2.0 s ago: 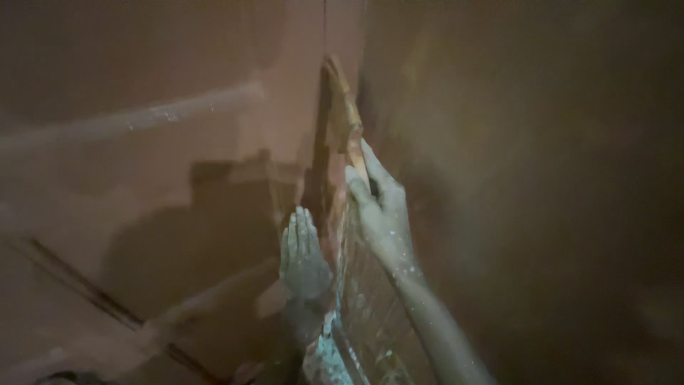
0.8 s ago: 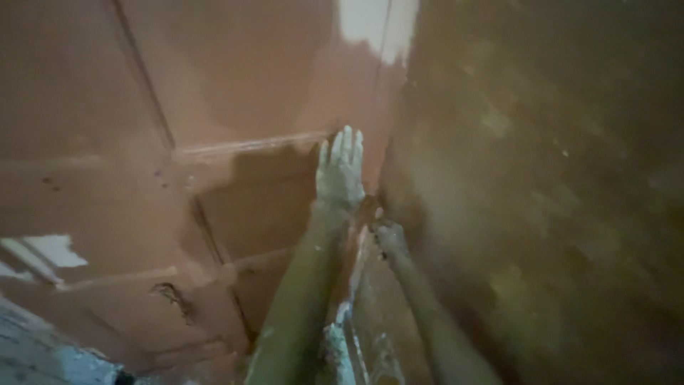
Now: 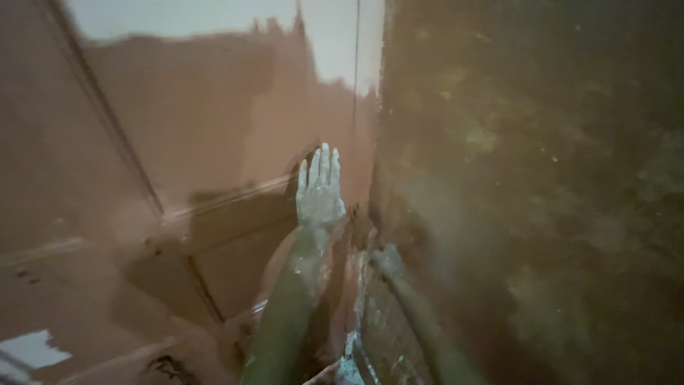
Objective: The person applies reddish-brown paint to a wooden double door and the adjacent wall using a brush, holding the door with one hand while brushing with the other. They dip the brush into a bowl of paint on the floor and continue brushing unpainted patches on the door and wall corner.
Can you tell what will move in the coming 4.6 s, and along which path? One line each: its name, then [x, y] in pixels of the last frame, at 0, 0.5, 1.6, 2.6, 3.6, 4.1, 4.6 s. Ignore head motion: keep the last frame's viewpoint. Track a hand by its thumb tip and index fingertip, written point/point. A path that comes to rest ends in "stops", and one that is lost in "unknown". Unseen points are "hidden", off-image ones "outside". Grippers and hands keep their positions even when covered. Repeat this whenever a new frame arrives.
wooden-handled paintbrush: [362, 235] [381, 112] [347, 212] [363, 243] [376, 168] [396, 9] [371, 142]
left hand: [334, 197]/[332, 151] [335, 193]/[336, 151] [324, 193]/[319, 151] [325, 163]/[323, 129] [329, 131]/[328, 80] [317, 100]/[319, 54] [318, 96]/[321, 56]
right hand: [370, 242]/[372, 260] [386, 135]/[389, 131] [353, 210]/[349, 219] [364, 204]/[365, 218] [392, 171]/[388, 165] [413, 37]/[416, 28] [393, 146]/[393, 144]

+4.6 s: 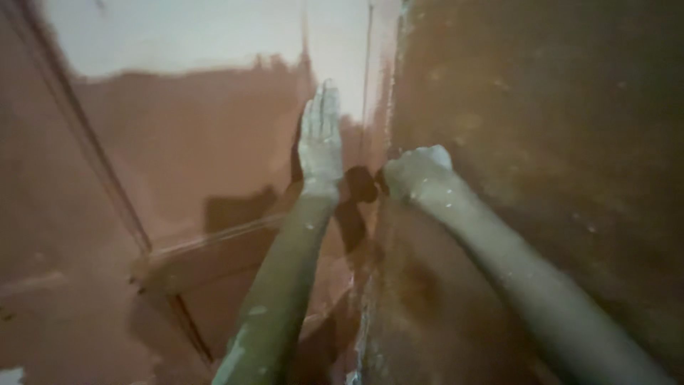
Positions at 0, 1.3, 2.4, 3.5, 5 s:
wooden-handled paintbrush: [378, 180] [402, 50] [414, 28] [381, 120] [425, 9]
left hand: [326, 128]/[330, 89] [326, 133]/[328, 93] [327, 146]/[331, 95] [328, 141]/[330, 89] [324, 146]/[330, 96]
right hand: [401, 185]/[401, 182] [418, 72]/[424, 76] [422, 72]/[440, 41] [400, 143]/[402, 148] [435, 74]/[444, 25]

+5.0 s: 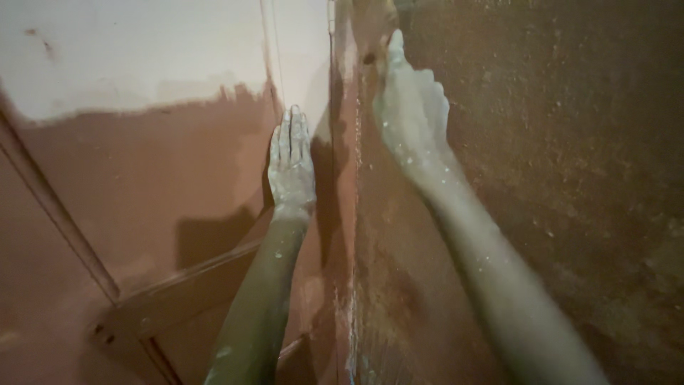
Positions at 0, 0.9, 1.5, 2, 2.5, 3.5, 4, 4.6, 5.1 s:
wooden-handled paintbrush: [382, 34] [382, 51] [352, 138] [353, 185] [360, 262] [356, 257] [363, 79] [355, 261] [362, 72]
left hand: [296, 167]/[297, 118] [300, 160]/[299, 115] [298, 156]/[299, 114] [298, 154]/[298, 115] [300, 156]/[300, 114] [303, 164]/[302, 116] [305, 150]/[306, 112] [303, 158]/[303, 113] [302, 158]/[304, 116]
right hand: [397, 94]/[401, 48] [398, 99]/[399, 86] [365, 145]/[373, 149] [374, 207]/[372, 195] [374, 292]/[374, 280] [357, 285]/[367, 263] [372, 107]/[372, 122] [360, 284]/[361, 268] [381, 121]/[383, 108]

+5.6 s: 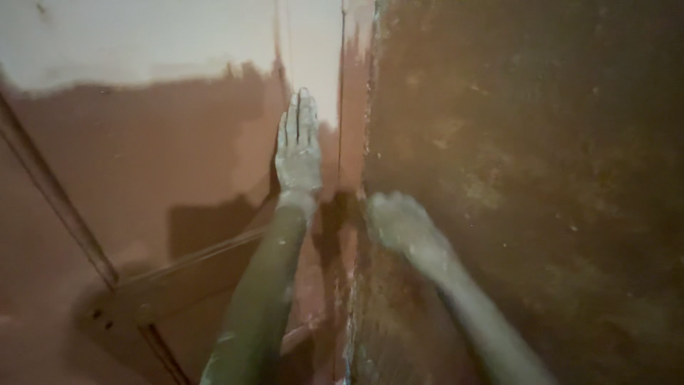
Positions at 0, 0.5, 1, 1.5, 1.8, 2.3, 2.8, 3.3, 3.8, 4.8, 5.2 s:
wooden-handled paintbrush: [358, 209] [375, 44] [353, 155] [347, 133] [355, 175] [348, 94] [352, 87] [357, 39] [338, 140] [338, 168] [327, 104]
left hand: [303, 138]/[308, 97] [305, 145]/[306, 101] [306, 147]/[305, 103] [304, 145]/[305, 103] [305, 145]/[306, 104] [308, 146]/[307, 102] [302, 158]/[301, 104] [288, 146]/[284, 103] [298, 162]/[274, 104] [278, 140]/[272, 95] [281, 144]/[273, 101]
right hand: [376, 219]/[380, 216] [380, 93]/[377, 107] [361, 159]/[365, 156] [369, 138]/[376, 154] [367, 178]/[374, 182] [386, 133]/[366, 97] [373, 97]/[374, 107] [377, 86]/[370, 49] [358, 147]/[357, 146] [359, 169]/[363, 178] [349, 108]/[348, 113]

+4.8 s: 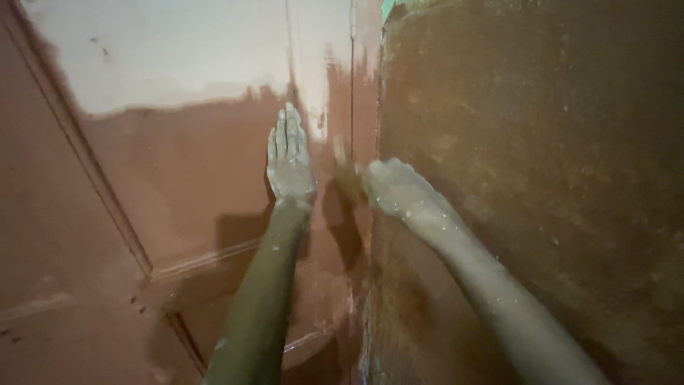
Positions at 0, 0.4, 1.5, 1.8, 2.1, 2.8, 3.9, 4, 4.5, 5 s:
wooden-handled paintbrush: [351, 180] [338, 121] [353, 47] [325, 144] [339, 169] [347, 202] [333, 124] [326, 86] [355, 36] [366, 42]
left hand: [298, 153]/[293, 113] [301, 157]/[294, 118] [300, 153]/[295, 117] [301, 144]/[295, 113] [306, 160]/[297, 119] [301, 149]/[294, 117] [302, 146]/[296, 115] [303, 156]/[295, 120] [303, 169]/[293, 122] [307, 120]/[298, 37]
right hand: [369, 181]/[375, 190] [359, 125]/[358, 129] [377, 101]/[377, 96] [341, 148]/[351, 165] [356, 167]/[369, 178] [363, 201]/[381, 214] [367, 132]/[359, 125] [362, 94]/[361, 96] [377, 41]/[375, 38] [390, 44]/[392, 34]

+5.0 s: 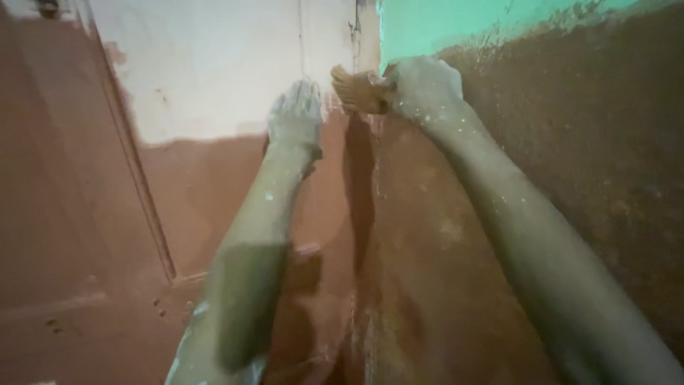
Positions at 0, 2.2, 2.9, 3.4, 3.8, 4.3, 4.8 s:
wooden-handled paintbrush: [366, 92] hidden [364, 62] [355, 146] [352, 139] [349, 130] [364, 110]
left hand: [317, 154]/[313, 87] [315, 172]/[315, 114] [316, 150]/[316, 118] [313, 147]/[315, 113] [314, 150]/[313, 112] [314, 149]/[314, 118] [316, 157]/[315, 118]
right hand: [385, 94]/[388, 86] [353, 147]/[367, 134] [396, 83]/[401, 89] [357, 144]/[367, 138] [389, 92]/[373, 84] [377, 128]/[353, 128] [394, 118]/[386, 113]

